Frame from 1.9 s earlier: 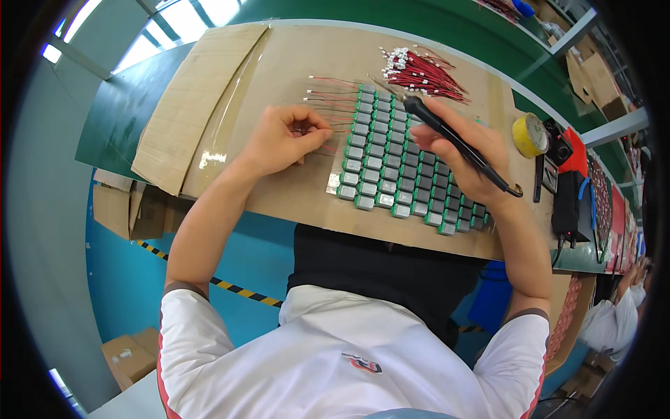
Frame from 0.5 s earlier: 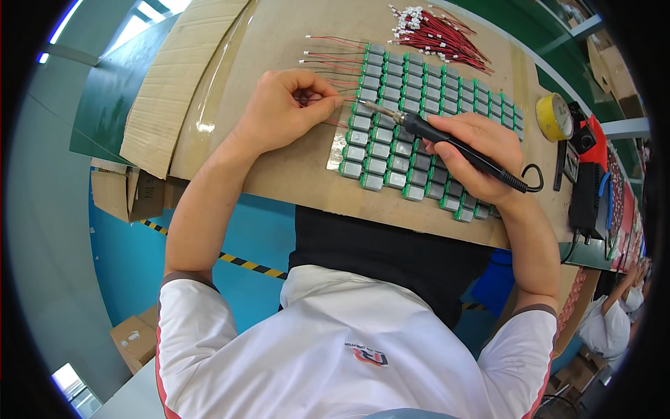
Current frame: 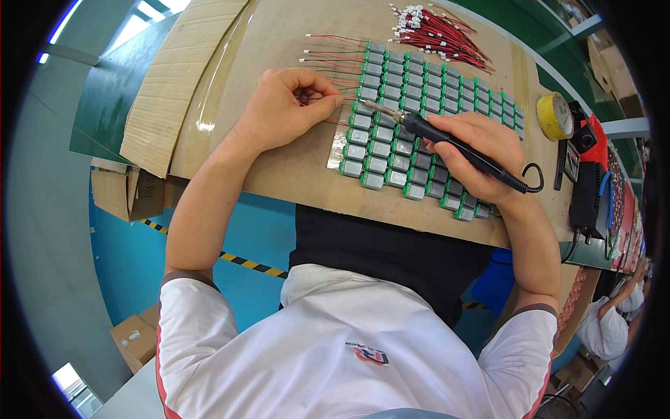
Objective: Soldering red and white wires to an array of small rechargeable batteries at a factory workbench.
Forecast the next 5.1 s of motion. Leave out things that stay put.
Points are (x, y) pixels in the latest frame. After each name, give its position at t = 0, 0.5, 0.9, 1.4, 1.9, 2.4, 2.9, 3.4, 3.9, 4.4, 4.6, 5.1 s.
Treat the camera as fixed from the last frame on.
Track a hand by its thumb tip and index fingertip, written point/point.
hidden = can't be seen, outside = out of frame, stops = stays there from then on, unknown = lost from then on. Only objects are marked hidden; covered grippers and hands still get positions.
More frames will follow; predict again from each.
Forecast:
black soldering iron: (440, 139) (440, 138) (441, 139) (441, 137) (442, 138) (441, 140) (441, 145) (439, 146) (438, 148) (440, 146) (441, 148) (456, 126)
red and black wire with white plug: (321, 101) (321, 100) (321, 100) (321, 99) (322, 101) (319, 115) (319, 100) stops
left hand: (335, 99)/(333, 98) (334, 100)/(332, 99) (334, 100)/(332, 99) (335, 101)/(332, 98) (337, 102)/(335, 96) (328, 128)/(332, 119) (334, 110)/(331, 107) (336, 107)/(333, 104) stops
right hand: (436, 148)/(431, 119) (438, 148)/(435, 119) (439, 148)/(435, 118) (439, 147)/(436, 117) (438, 148)/(435, 117) (437, 149)/(434, 118) (438, 152)/(435, 124) (437, 154)/(432, 127) (436, 155)/(431, 128) (438, 154)/(433, 127) (439, 156)/(434, 126) (453, 138)/(452, 103)

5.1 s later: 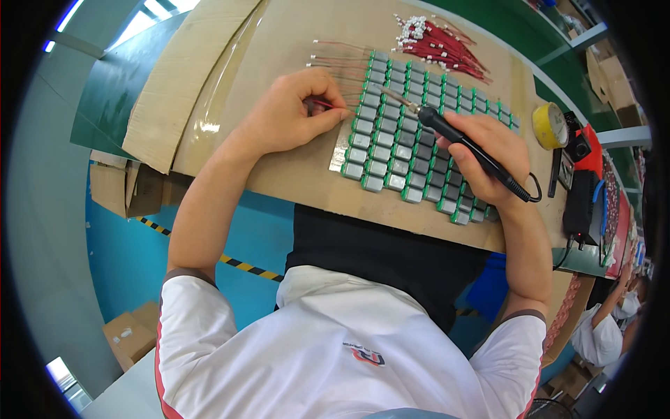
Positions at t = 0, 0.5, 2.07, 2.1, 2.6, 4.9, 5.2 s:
black soldering iron: (452, 135) (487, 65) (475, 119) (474, 120) (447, 135) (434, 155) (435, 154)
red and black wire with white plug: hidden hidden (406, 125) (405, 126) (392, 156) (320, 116) (319, 116)
left hand: (341, 114)/(338, 111) (346, 124)/(341, 117) (393, 142)/(393, 134) (391, 140)/(391, 132) (400, 165)/(406, 152) (333, 115)/(329, 118) (333, 116)/(329, 118)
right hand: (449, 147)/(449, 114) (472, 64)/(469, 50) (440, 138)/(441, 111) (439, 139)/(440, 113) (425, 158)/(426, 142) (434, 165)/(428, 138) (435, 165)/(431, 135)

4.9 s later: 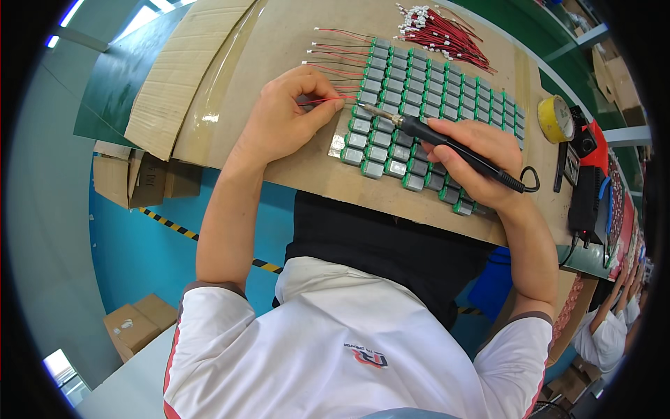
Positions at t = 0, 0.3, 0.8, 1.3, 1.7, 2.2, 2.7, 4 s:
black soldering iron: (438, 140) (439, 139) (440, 139) (439, 139) (439, 140) (443, 140) (438, 152) (437, 155)
left hand: (336, 100)/(331, 103) (336, 101)/(331, 103) (335, 101)/(331, 103) (337, 100)/(331, 103) (336, 101)/(338, 98) (332, 95)/(339, 79) (333, 110)/(333, 109) unknown

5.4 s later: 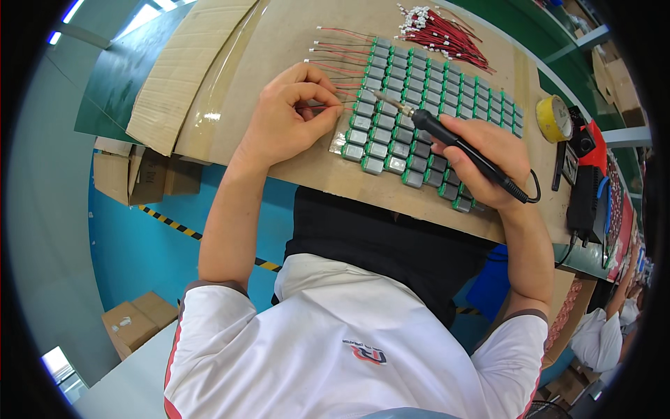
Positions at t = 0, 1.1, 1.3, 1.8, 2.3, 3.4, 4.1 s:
black soldering iron: (448, 138) (541, 91) (547, 92) (546, 92) (520, 103) (482, 127) (438, 145)
red and black wire with white plug: hidden hidden hidden (419, 25) (445, 126) (325, 113) (315, 113)
right hand: (446, 150)/(443, 117) (532, 83)/(538, 64) (537, 82)/(544, 66) (533, 83)/(536, 63) (488, 114)/(495, 87) (467, 147)/(467, 99) (436, 157)/(431, 129)

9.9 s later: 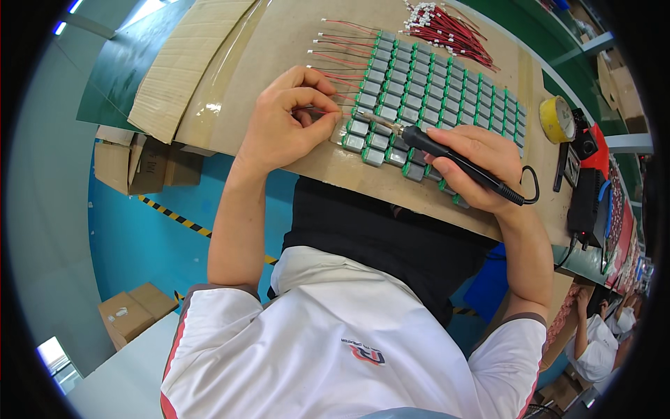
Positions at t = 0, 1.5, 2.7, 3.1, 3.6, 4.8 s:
black soldering iron: (438, 150) (542, 95) (502, 113) (489, 116) (468, 143) (436, 150)
red and black wire with white plug: hidden hidden (456, 120) (439, 130) (309, 123) (312, 120)
right hand: (437, 161)/(432, 131) (532, 88)/(541, 70) (470, 128)/(474, 102) (460, 134)/(465, 114) (451, 162)/(458, 114) (430, 162)/(426, 131)

